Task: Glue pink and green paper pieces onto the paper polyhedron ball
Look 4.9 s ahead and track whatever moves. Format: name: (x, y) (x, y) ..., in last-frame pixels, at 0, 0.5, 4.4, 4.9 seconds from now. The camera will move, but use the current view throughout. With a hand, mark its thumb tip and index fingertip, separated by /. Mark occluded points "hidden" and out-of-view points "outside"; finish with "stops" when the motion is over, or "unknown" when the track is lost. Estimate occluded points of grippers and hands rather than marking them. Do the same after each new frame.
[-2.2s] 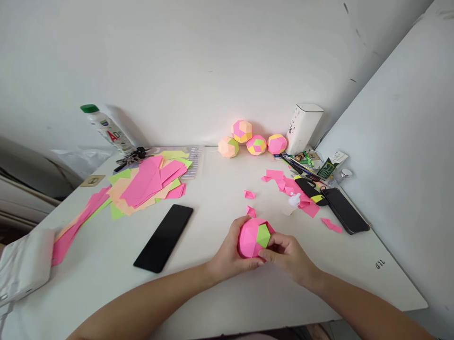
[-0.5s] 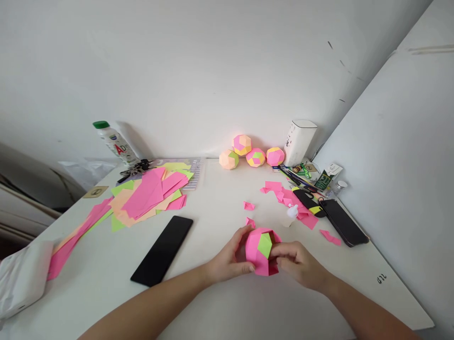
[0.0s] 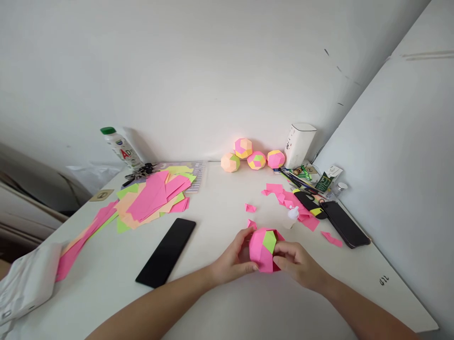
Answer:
unfinished pink and green paper ball: (265, 249) (263, 242) (231, 221) (232, 222)
left hand: (257, 270)/(259, 228) (243, 249)/(256, 224) unknown
right hand: (272, 259)/(267, 264) (271, 260)/(264, 267) (239, 240)/(229, 238) (238, 236)/(235, 240)

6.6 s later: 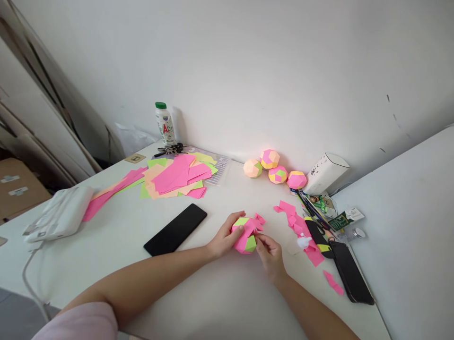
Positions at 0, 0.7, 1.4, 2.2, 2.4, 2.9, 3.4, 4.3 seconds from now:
left hand: (242, 224)/(245, 214) (239, 217)/(245, 219) (232, 215)/(238, 216) (233, 213)/(217, 224) (229, 210)/(217, 225) (220, 208)/(216, 226) (220, 209)/(216, 226) (237, 217)/(243, 213)
right hand: (255, 239)/(248, 240) (257, 250)/(244, 246) (263, 250)/(252, 241) (266, 249)/(277, 259) (267, 250)/(279, 259) (266, 252)/(280, 259) (266, 250)/(280, 259) (249, 251)/(245, 250)

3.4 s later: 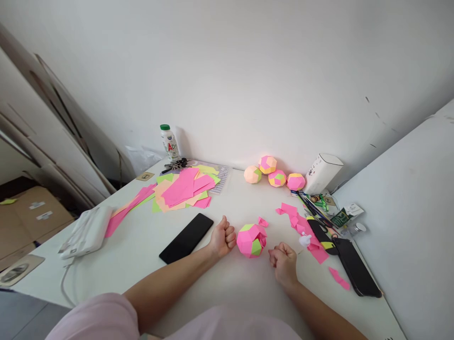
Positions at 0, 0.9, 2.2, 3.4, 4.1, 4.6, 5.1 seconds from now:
unfinished pink and green paper ball: (251, 240) (249, 233) (251, 236) (253, 244) (249, 255) stops
left hand: (225, 215)/(222, 231) (240, 221)/(246, 217) (256, 255)/(252, 220) (240, 226)/(253, 230) (241, 226)/(252, 237) (244, 227)/(254, 238) (240, 221)/(249, 231)
right hand: (271, 250)/(285, 257) (254, 252)/(250, 251) (258, 246)/(259, 255) (265, 246)/(271, 262) (261, 235)/(258, 235) (260, 236)/(257, 238) (276, 233)/(270, 233)

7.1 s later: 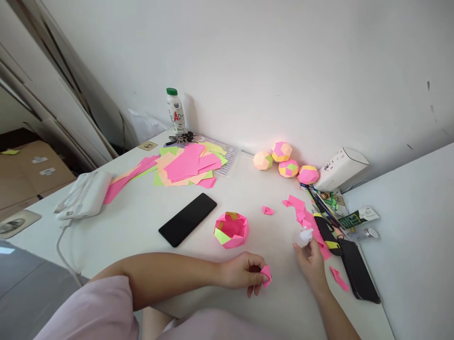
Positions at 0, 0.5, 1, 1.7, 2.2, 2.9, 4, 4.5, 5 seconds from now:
small white glue bottle: (304, 238) (308, 260) (297, 263) (296, 264) (299, 266) stops
right hand: (296, 244)/(300, 233) (318, 265)/(312, 252) (305, 272)/(299, 255) (301, 274)/(298, 258) (302, 276)/(300, 261) (301, 279)/(301, 263) (303, 282)/(303, 266) stops

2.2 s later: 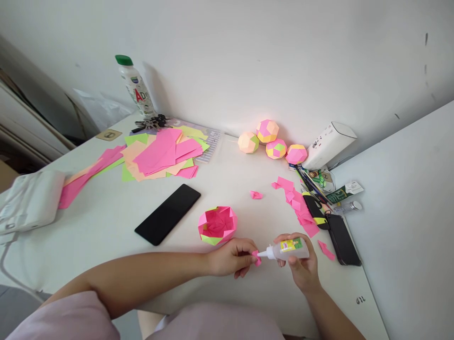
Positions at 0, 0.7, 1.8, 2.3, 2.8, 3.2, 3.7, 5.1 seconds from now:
right hand: (291, 256)/(289, 242) (291, 260)/(291, 244) (292, 263)/(293, 246) (292, 261)/(293, 247) (292, 260)/(293, 246) (292, 259)/(292, 246) (292, 259)/(293, 244) (303, 249)/(294, 239)

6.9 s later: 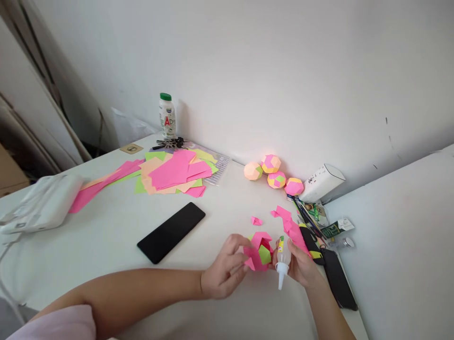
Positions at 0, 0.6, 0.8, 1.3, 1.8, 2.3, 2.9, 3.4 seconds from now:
unfinished pink and green paper ball: (260, 251) (258, 262) stops
small folded pink paper piece: (249, 263) (251, 272) stops
small white glue bottle: (283, 258) (282, 266) (292, 254) (288, 243) (284, 245) stops
right hand: (287, 238)/(277, 248) (285, 242)/(274, 254) (297, 236)/(286, 246) (288, 244)/(289, 236) (282, 247)/(283, 237) (279, 252)/(282, 240) stops

